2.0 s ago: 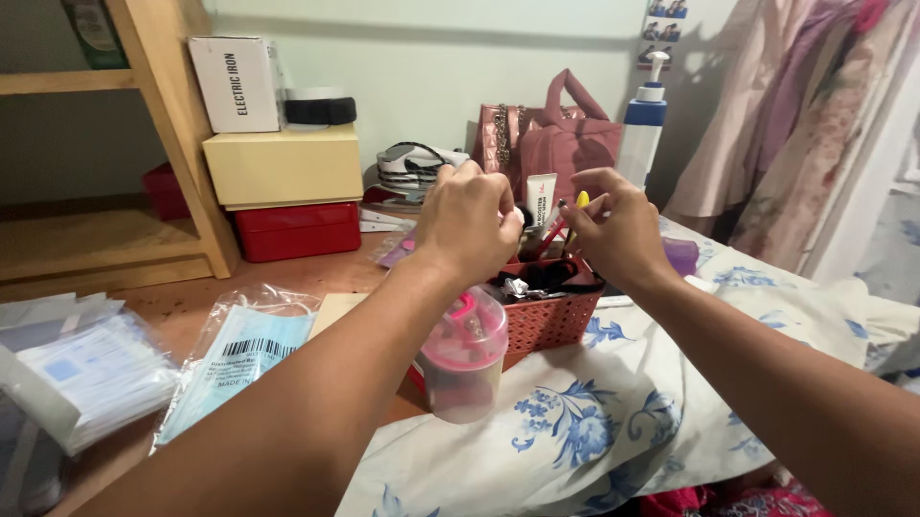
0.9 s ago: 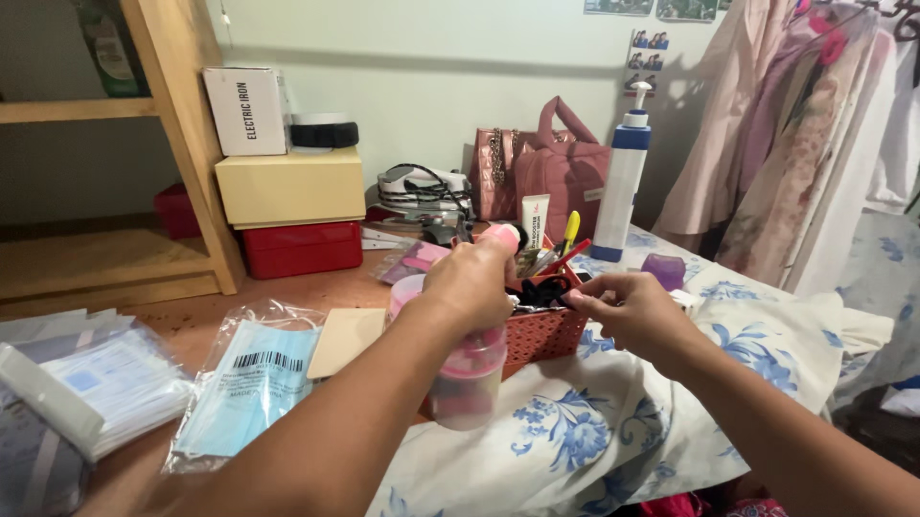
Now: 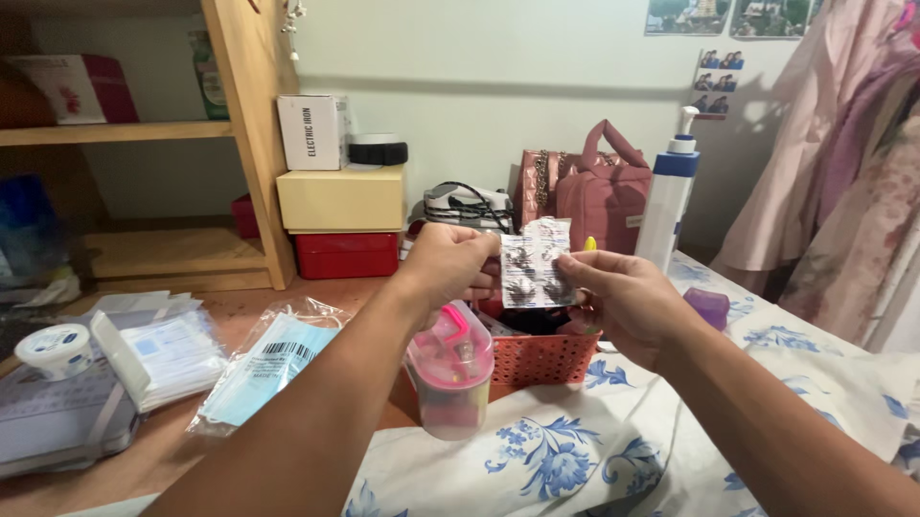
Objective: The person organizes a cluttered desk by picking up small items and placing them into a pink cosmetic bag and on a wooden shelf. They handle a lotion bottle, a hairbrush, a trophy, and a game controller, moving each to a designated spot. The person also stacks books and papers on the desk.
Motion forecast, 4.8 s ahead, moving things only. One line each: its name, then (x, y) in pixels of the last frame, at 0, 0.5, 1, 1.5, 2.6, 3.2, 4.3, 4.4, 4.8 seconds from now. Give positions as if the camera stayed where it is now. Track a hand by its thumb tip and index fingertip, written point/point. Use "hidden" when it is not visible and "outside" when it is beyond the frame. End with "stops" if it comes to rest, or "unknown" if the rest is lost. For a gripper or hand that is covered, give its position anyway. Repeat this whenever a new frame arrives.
silver pill blister pack: (536, 266) (537, 270) (548, 251) (546, 256) (556, 259) (539, 264) (605, 337) stops
left hand: (499, 238)/(506, 257) (513, 254)/(511, 259) (539, 278)/(537, 233) (533, 271)/(527, 244) (531, 237)/(536, 263) (536, 243)/(528, 242) (494, 290)/(478, 278) (494, 290)/(480, 280) (484, 307)/(491, 288)
right hand: (567, 259)/(555, 264) (566, 266)/(564, 272) (568, 267)/(558, 222) (558, 273)/(546, 249) (547, 256)/(541, 264) (552, 242)/(528, 255) (620, 301)/(604, 308) (617, 304)/(601, 309) (608, 297)/(592, 303)

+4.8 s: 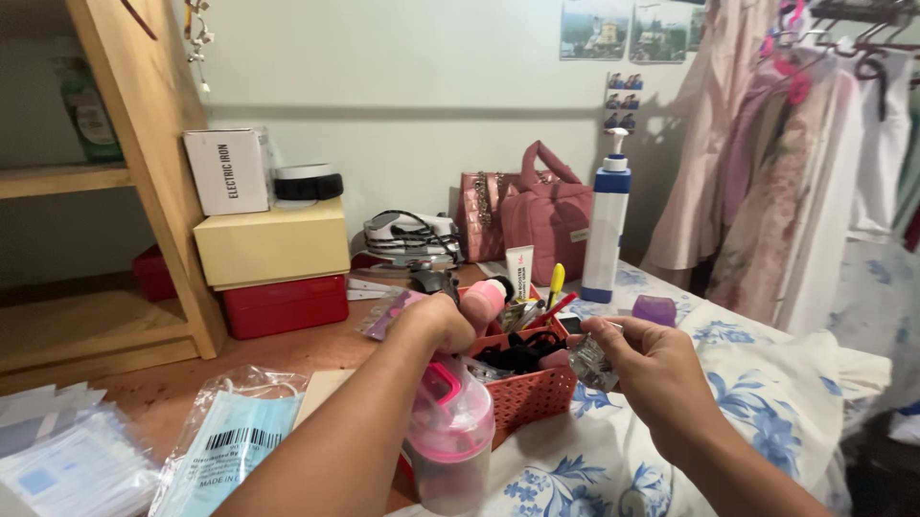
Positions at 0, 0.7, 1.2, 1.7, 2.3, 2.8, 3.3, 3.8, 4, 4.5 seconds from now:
silver pill blister pack: (594, 360) (608, 312) (516, 292) (346, 306) (190, 347) (131, 321) (185, 317) (147, 299) (153, 297) (134, 305)
coral plastic basket of cosmetics: (520, 378) (495, 328) (368, 271) (132, 305) (52, 340) (76, 336) (89, 308) (23, 302) (30, 301) (17, 296)
left hand: (463, 344)/(464, 321) (444, 287)/(436, 288) (294, 244)/(301, 234) outside outside outside (15, 270)/(6, 269) (122, 263)/(101, 242) (131, 273)/(108, 262) (88, 256)/(88, 258)
right hand: (597, 322)/(578, 328) (623, 274)/(599, 284) (519, 250)/(502, 267) (343, 259)/(330, 277) (163, 292)/(172, 326) (88, 281)/(104, 312) (155, 281)/(169, 304) (115, 268)/(141, 290) (122, 268)/(153, 284) (100, 277)/(126, 301)

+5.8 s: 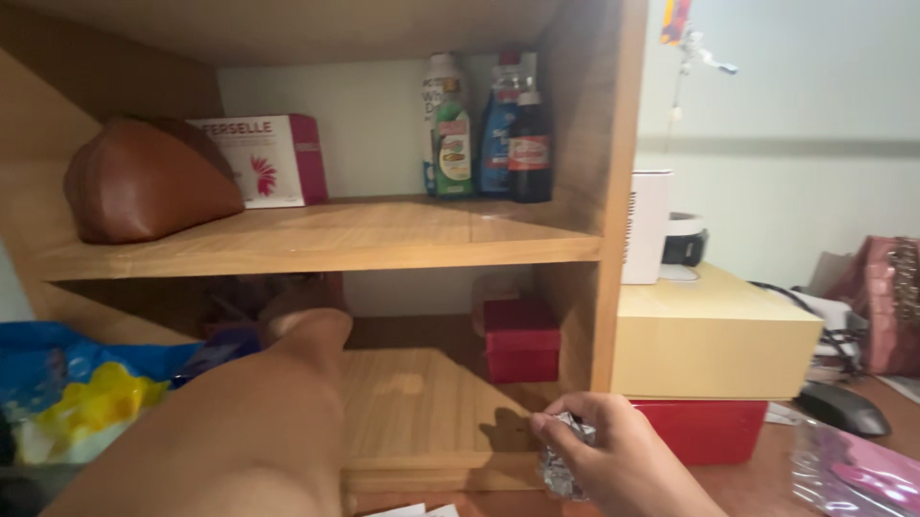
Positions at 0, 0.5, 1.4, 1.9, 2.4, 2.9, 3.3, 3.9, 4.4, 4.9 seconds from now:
silver pill blister pack: (563, 460) (629, 510) hidden hidden outside outside outside outside outside outside
coral plastic basket of cosmetics: (266, 309) (286, 311) (308, 339) stops
left hand: (331, 295)/(321, 272) (350, 327)/(334, 314) outside unknown
right hand: (530, 418)/(532, 430) (592, 442)/(608, 448) unknown

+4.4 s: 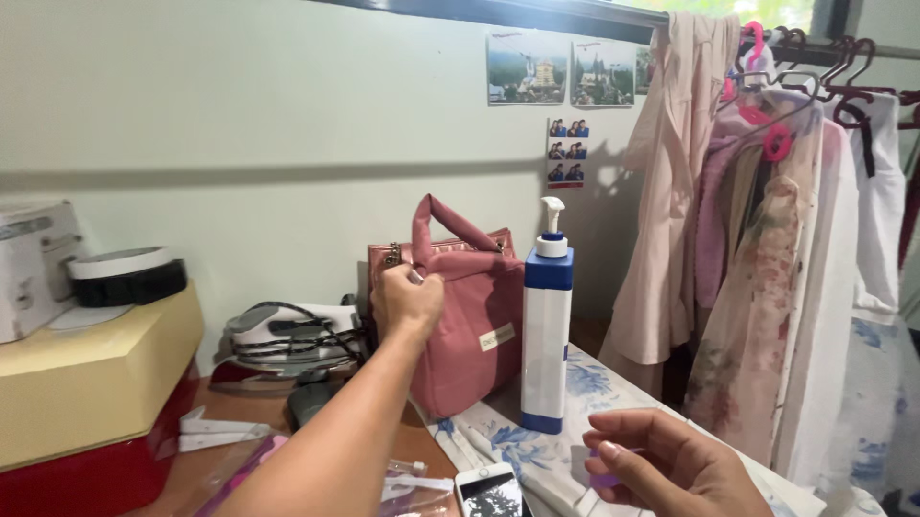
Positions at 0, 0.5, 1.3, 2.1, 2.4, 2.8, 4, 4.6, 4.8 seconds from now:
silver pill blister pack: (415, 276) (393, 315) (326, 436) outside outside hidden hidden outside outside
pink padded cosmetic bag: (467, 330) (428, 338) outside (510, 506) (501, 504) outside outside outside outside
left hand: (436, 278)/(425, 286) (356, 252)/(359, 254) (365, 440)/(339, 449) outside outside outside outside outside outside
right hand: (614, 450)/(607, 430) (599, 450)/(588, 426) outside outside outside outside outside outside outside

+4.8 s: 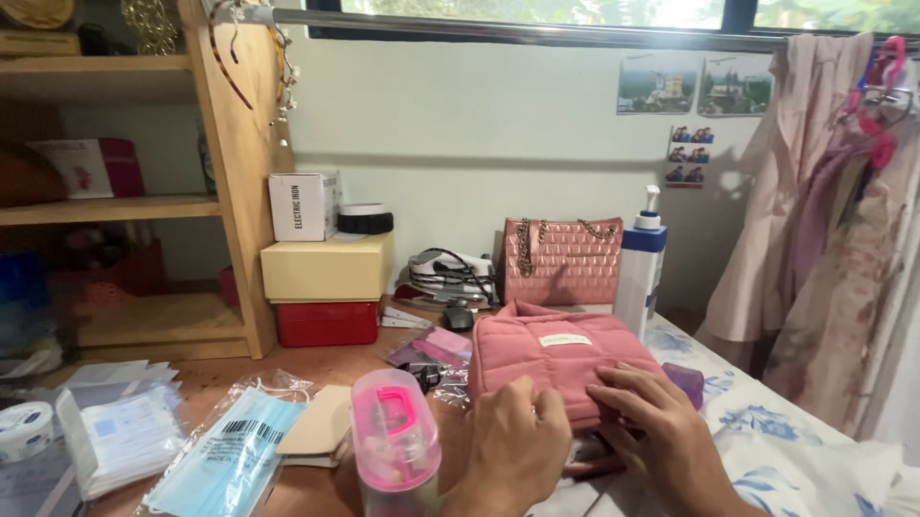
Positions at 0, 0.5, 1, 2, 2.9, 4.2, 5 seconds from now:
silver pill blister pack: (542, 394) (579, 398) hidden hidden hidden hidden hidden
left hand: (546, 383)/(540, 410) (578, 404)/(571, 391) (596, 363)/(596, 358) (559, 353)/(552, 330) (563, 369)/(482, 299) (612, 450)/(611, 426) (624, 424)/(600, 415)
right hand: (604, 426)/(593, 386) (580, 348)/(573, 324) (577, 325)/(567, 312) (624, 358)/(629, 330) (629, 395)/(641, 408) (613, 432)/(624, 447) (637, 447)/(627, 417)

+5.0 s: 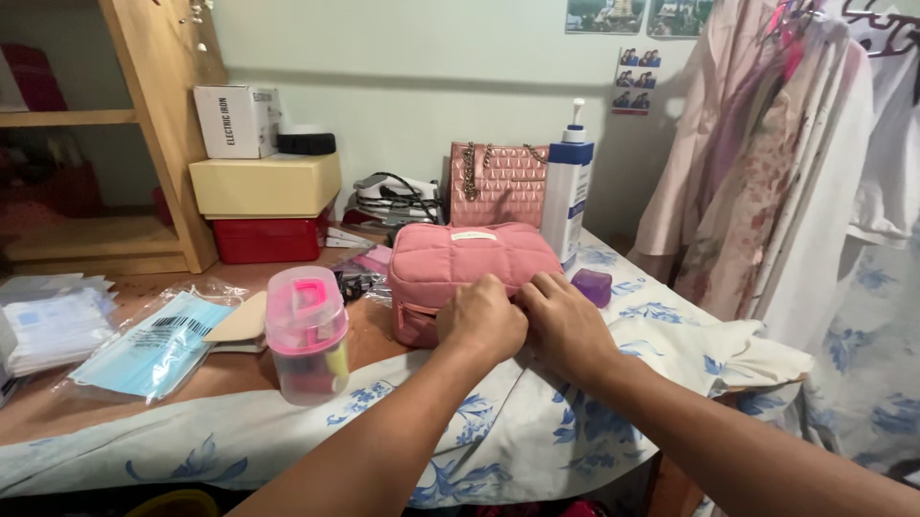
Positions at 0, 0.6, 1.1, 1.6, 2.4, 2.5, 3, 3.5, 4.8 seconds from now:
pink padded cosmetic bag: (474, 276) (472, 282) (477, 282) (482, 283) (475, 273) (476, 273) (475, 233) (481, 270) (449, 136)
left hand: (512, 307)/(496, 304) (403, 299)/(400, 299) (396, 267)/(377, 266) (423, 241)/(424, 276) (436, 237)/(456, 251) (435, 235)/(456, 248) (431, 235)/(435, 214) (429, 257)/(445, 262) (417, 118)/(406, 117)
right hand: (524, 328)/(516, 302) (536, 320)/(532, 305) (546, 318)/(547, 307) (563, 240)/(555, 259) (542, 239)/(540, 254) (542, 238)/(539, 253) (551, 203)/(532, 213) (554, 233)/(524, 250) (494, 241)/(490, 259)

